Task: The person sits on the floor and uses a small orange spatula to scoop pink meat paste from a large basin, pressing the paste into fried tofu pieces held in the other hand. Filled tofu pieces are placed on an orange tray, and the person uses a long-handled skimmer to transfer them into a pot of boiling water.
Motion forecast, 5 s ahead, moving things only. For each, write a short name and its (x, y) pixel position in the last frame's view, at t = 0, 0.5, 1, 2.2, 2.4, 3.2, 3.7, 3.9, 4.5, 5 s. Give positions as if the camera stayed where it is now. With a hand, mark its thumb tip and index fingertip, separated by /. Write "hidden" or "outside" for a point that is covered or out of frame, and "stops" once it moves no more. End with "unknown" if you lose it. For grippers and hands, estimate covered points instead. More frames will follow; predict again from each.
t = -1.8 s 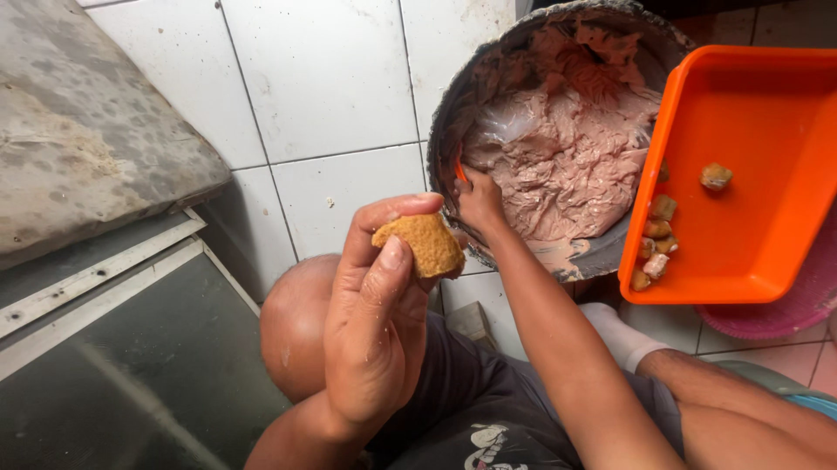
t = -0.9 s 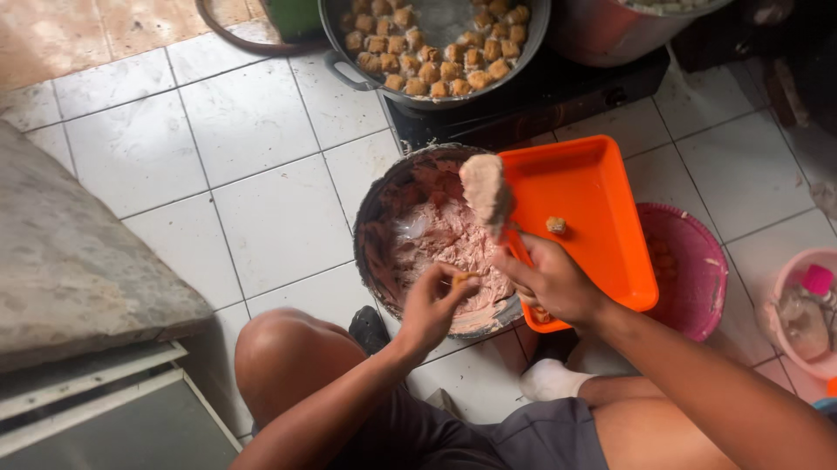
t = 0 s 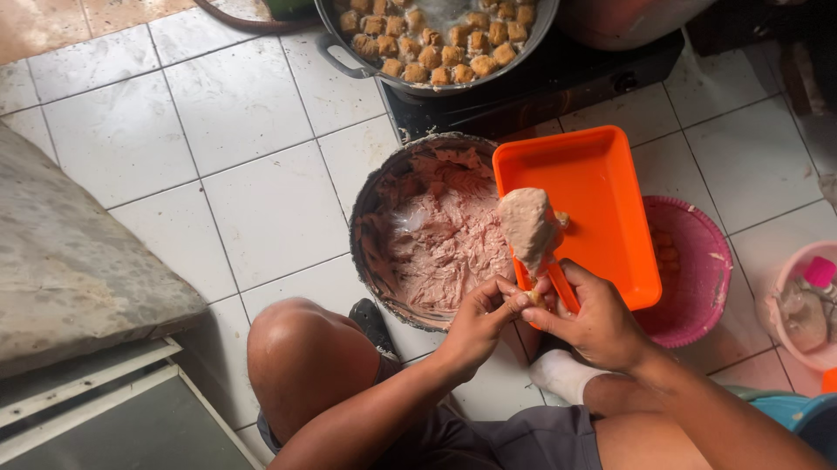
small orange spatula: (540, 251) (564, 241) (550, 256) (513, 256) (623, 197) (723, 260) (681, 228) (721, 243) (683, 158) (650, 202)
fried tofu piece: (530, 298) (543, 306) (508, 260) (440, 265) (519, 276) (522, 239) stops
fried tofu piece: hidden hidden hidden hidden hidden hidden hidden hidden (604, 234) (587, 267)
left hand: (521, 298)/(520, 303) (526, 306)/(552, 298) (502, 290)/(506, 275) (452, 276)/(432, 261) (519, 296)/(513, 278) (515, 266)/(502, 233) (524, 291)/(513, 261) (542, 292)/(535, 263) (613, 261)/(596, 223) (559, 263)/(578, 258)
right hand: (530, 313)/(540, 297) (559, 301)/(559, 289) (589, 299)/(570, 292) (557, 282)/(547, 263) (646, 240)/(615, 246) (679, 254)/(695, 265) (644, 233)/(664, 226) (664, 230)/(694, 222) (631, 235)/(661, 230) (610, 267)/(625, 251)

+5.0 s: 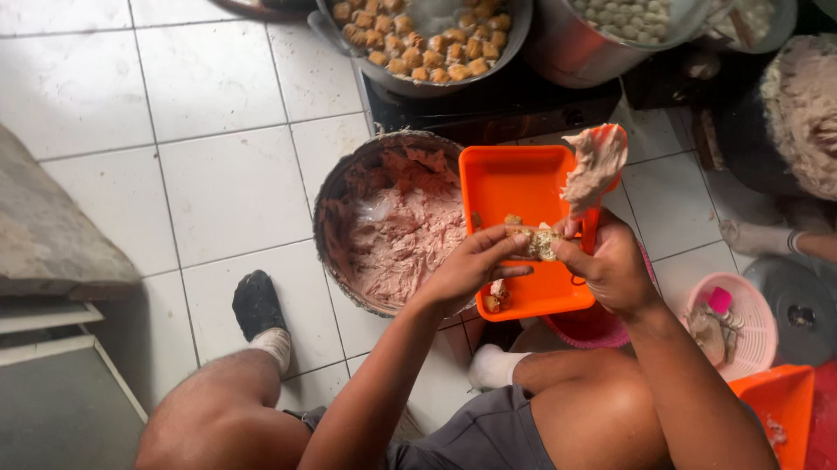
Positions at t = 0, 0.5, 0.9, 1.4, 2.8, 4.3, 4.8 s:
small orange spatula: (594, 187) (582, 207) (548, 217) (559, 232) (682, 270) (591, 184) (567, 194)
fried tofu piece: (539, 243) (524, 211) (508, 206) (499, 215) (524, 251) stops
left hand: (515, 240)/(531, 238) (506, 218)/(510, 216) (504, 213)/(508, 208) (506, 232)/(481, 180) (486, 248)/(476, 209) (523, 250)/(526, 224) (512, 259)/(510, 245)
right hand: (558, 244)/(572, 230) (573, 245)/(566, 242) (570, 246)/(556, 238) (582, 253)/(592, 238) (651, 259)/(661, 271) (545, 246)/(551, 238) (531, 247)/(533, 250)

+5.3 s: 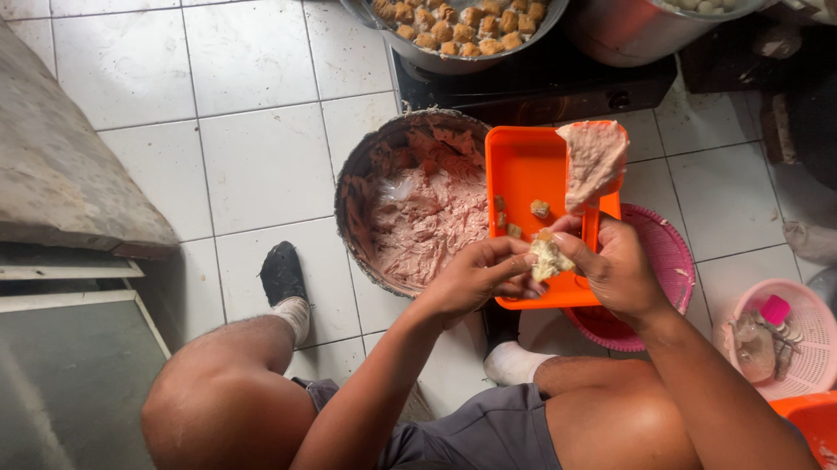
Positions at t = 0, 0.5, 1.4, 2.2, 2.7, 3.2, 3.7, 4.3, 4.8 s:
small orange spatula: (592, 185) (571, 207) (548, 213) (518, 236) (585, 204) (772, 213) (670, 270) (643, 265) (709, 243)
fried tofu piece: (548, 256) (512, 207) (509, 217) (472, 218) (492, 240) (518, 209) stops
left hand: (521, 254)/(534, 256) (502, 227)/(496, 228) (499, 242)/(467, 165) (475, 227)/(455, 184) (496, 253)/(479, 214) (501, 223)/(476, 180) (421, 248)/(394, 223) (411, 259)/(394, 239) (408, 252)/(384, 217)
right hand: (556, 239)/(552, 241) (581, 241)/(543, 266) (563, 234)/(576, 231) (548, 262)/(563, 266) (611, 229)/(583, 265) (768, 227)/(746, 266) (637, 268)/(628, 272) (632, 283)/(625, 270) (657, 266)/(656, 255)

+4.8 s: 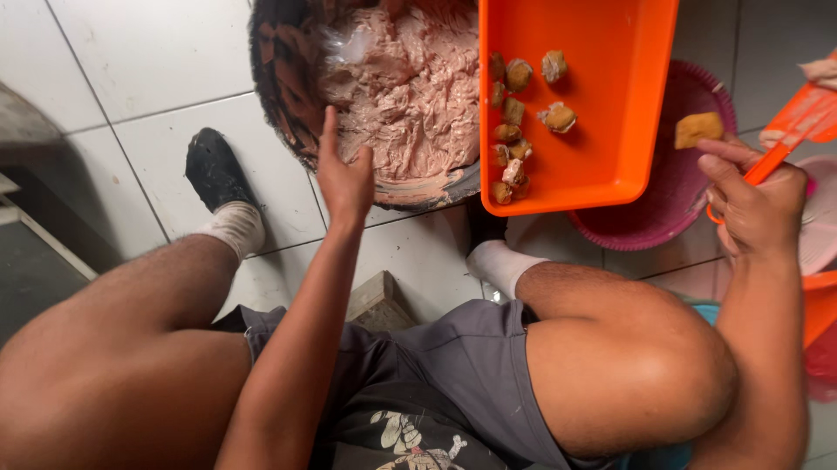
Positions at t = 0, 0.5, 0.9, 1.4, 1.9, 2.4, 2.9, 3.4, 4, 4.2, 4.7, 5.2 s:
small orange spatula: (791, 131) (436, 69) (331, 131) (285, 131) (299, 59) (506, 109) (615, 46) (587, 54) (562, 101) (596, 97) (586, 144) (737, 35)
fried tofu piece: (698, 129) (447, 145) (423, 225) (383, 215) (305, 206) (458, 94) (536, 140) (519, 129) (487, 102) (512, 114) (497, 110) (434, 88)
left hand: (367, 145)/(328, 94) (420, 147)/(433, 147) (395, 210)/(402, 216) (351, 193)/(347, 196) (283, 203)/(249, 201) (455, 91)/(446, 103) (540, 148)/(514, 171) (503, 148)/(496, 159) (491, 186)/(453, 91) (514, 222)/(500, 79) (513, 181)/(490, 76) (442, 124)/(431, 88)
right hand: (703, 161)/(705, 145) (438, 144)/(446, 131) (343, 144)/(336, 123) (264, 134)/(257, 126) (322, 101)/(313, 89) (506, 189)/(501, 159) (550, 179)/(558, 140) (555, 159)/(541, 157) (597, 164)/(585, 132) (623, 152)/(630, 121) (626, 182)/(656, 147) (727, 121)/(656, 127)

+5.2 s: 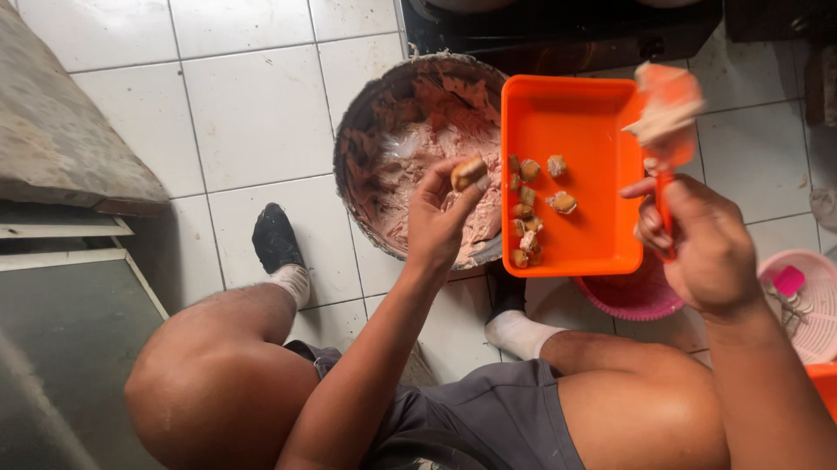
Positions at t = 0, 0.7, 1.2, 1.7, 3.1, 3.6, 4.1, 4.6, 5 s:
small orange spatula: (667, 137) (764, 239) (701, 246) (662, 232) (576, 133) (521, 148) (470, 164) (459, 229) (437, 242)
fried tofu piece: (468, 174) (557, 187) stops
fried tofu piece: hidden hidden hidden hidden (512, 206) (452, 200) (455, 177) (416, 144) (549, 162)
left hand: (480, 190)/(472, 168) (504, 213)/(500, 194) (432, 226)/(429, 215) (462, 251)/(464, 235) (521, 192)/(526, 188) (445, 181)/(447, 181) (433, 173)/(428, 127) (424, 151)/(395, 105) (555, 163)/(533, 107)
right hand: (671, 185)/(629, 192) (804, 200)/(803, 224) (656, 236)/(666, 250) (636, 233)/(645, 237) (530, 201)/(555, 207) (474, 184)/(472, 192) (469, 196)/(460, 191) (461, 235)/(468, 230) (558, 182)/(555, 188)

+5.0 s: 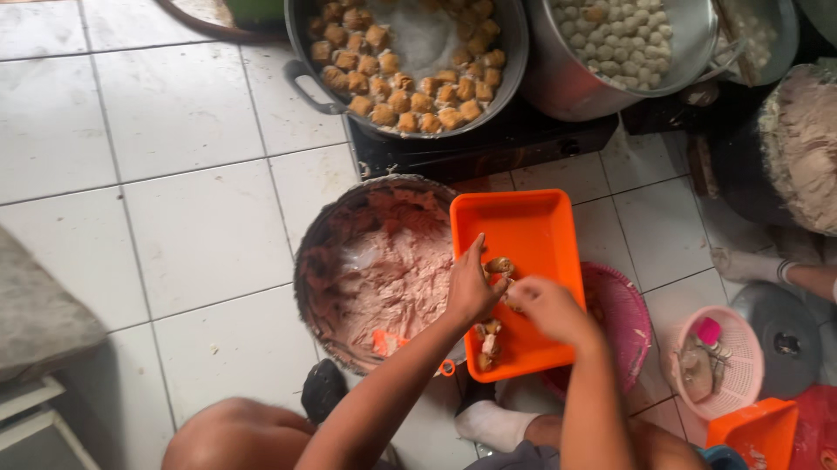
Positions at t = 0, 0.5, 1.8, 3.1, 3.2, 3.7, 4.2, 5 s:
long-handled wire skimmer: (726, 33) (726, 33) outside (325, 149) (347, 118) (562, 33) (534, 13) (433, 108)
fried tofu piece: (500, 266) (500, 235) (500, 235) (500, 235) (500, 235) (500, 235) (500, 235) hidden
left hand: (506, 277)/(481, 229) (470, 295)/(469, 272) (488, 319)/(492, 290) (406, 261)/(412, 278) (426, 278)/(427, 291) (456, 311)/(446, 276) (435, 367)/(428, 316) (440, 366)/(435, 309)
right hand: (512, 292)/(509, 295) outside outside (419, 417)/(459, 366) (421, 408)/(450, 361) (501, 251)/(511, 237) (499, 180)/(535, 151) (426, 167)/(422, 172)

